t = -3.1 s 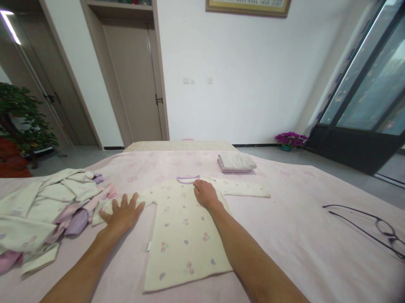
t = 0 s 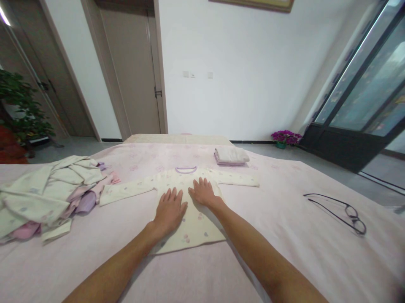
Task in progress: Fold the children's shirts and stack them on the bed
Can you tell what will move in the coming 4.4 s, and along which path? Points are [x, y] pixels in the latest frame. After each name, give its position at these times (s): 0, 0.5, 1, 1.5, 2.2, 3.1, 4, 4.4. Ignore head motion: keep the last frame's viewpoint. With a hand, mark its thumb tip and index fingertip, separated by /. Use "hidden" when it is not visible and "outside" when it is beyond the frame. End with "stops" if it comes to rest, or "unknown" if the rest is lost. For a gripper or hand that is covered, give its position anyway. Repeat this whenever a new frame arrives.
left hand: [185, 203]/[181, 192] [174, 209]/[172, 195] [129, 191]/[125, 193] [113, 195]/[116, 189] [143, 193]/[142, 181] [164, 190]/[168, 183] [160, 199]/[162, 188] [160, 217]/[161, 199]
right hand: [190, 189]/[195, 181] [193, 192]/[196, 182] [194, 192]/[196, 182] [194, 192]/[196, 182] [193, 192]/[195, 183] [186, 195]/[184, 198] [202, 181]/[201, 183] [208, 176]/[208, 178]

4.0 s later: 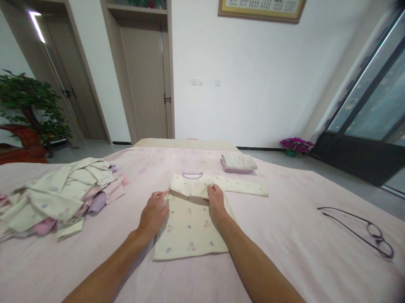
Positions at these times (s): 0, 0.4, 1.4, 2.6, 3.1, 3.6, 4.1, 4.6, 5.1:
cream patterned child's shirt with purple collar: [192, 211] [193, 211] [201, 210] stops
left hand: [167, 204]/[169, 192] [167, 222]/[167, 204] [183, 198]/[190, 204] [189, 220]/[187, 206] [190, 237]/[197, 223] [187, 227]/[190, 209] [184, 231]/[185, 236] [193, 231]/[191, 210] [193, 232]/[195, 213]
right hand: [209, 187]/[208, 190] [215, 183]/[215, 185] [193, 215]/[183, 217] [180, 189]/[180, 180] [179, 188]/[181, 180] [187, 182]/[184, 179] [185, 198]/[183, 187] [184, 196]/[183, 186] [207, 190]/[206, 182]

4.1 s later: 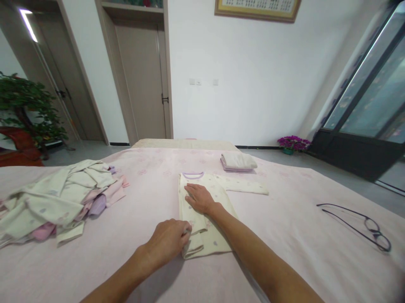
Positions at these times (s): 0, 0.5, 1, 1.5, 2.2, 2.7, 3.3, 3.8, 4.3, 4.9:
left hand: [188, 231]/[189, 237] [196, 232]/[194, 210] [196, 233]/[198, 213] [200, 232]/[207, 227] [187, 201]/[187, 194] [181, 196]/[182, 190] [190, 172]/[191, 171] [213, 221]/[221, 214] [219, 225]/[228, 219] [224, 235]/[232, 229]
right hand: [186, 198]/[185, 188] [186, 197]/[185, 186] [208, 190]/[207, 182] [257, 185]/[257, 184] [205, 191]/[201, 186] [235, 216]/[228, 202] [215, 220]/[215, 220] [212, 180]/[210, 182] [208, 177]/[208, 175] [208, 176]/[209, 175]

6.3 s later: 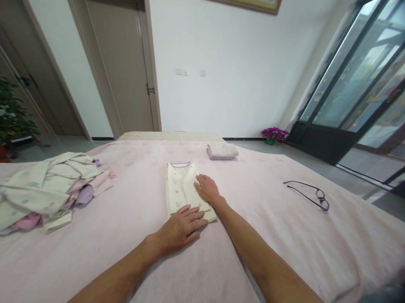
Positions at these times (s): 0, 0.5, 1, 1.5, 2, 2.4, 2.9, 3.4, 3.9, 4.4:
left hand: [198, 234]/[208, 224] [199, 231]/[208, 225] [199, 229]/[207, 225] [199, 229]/[208, 223] [201, 232]/[212, 226] [207, 233]/[218, 223] [208, 232]/[215, 222] [208, 232]/[216, 222] [193, 211]/[201, 205] [168, 173]/[170, 167]
right hand: [196, 183]/[196, 177] [200, 179]/[199, 175] [205, 178]/[203, 174] [209, 193]/[208, 193] [220, 220]/[218, 216] [222, 218]/[219, 219] [225, 221]/[223, 223] [218, 221]/[220, 220] [215, 209]/[214, 213] [206, 213]/[199, 200]

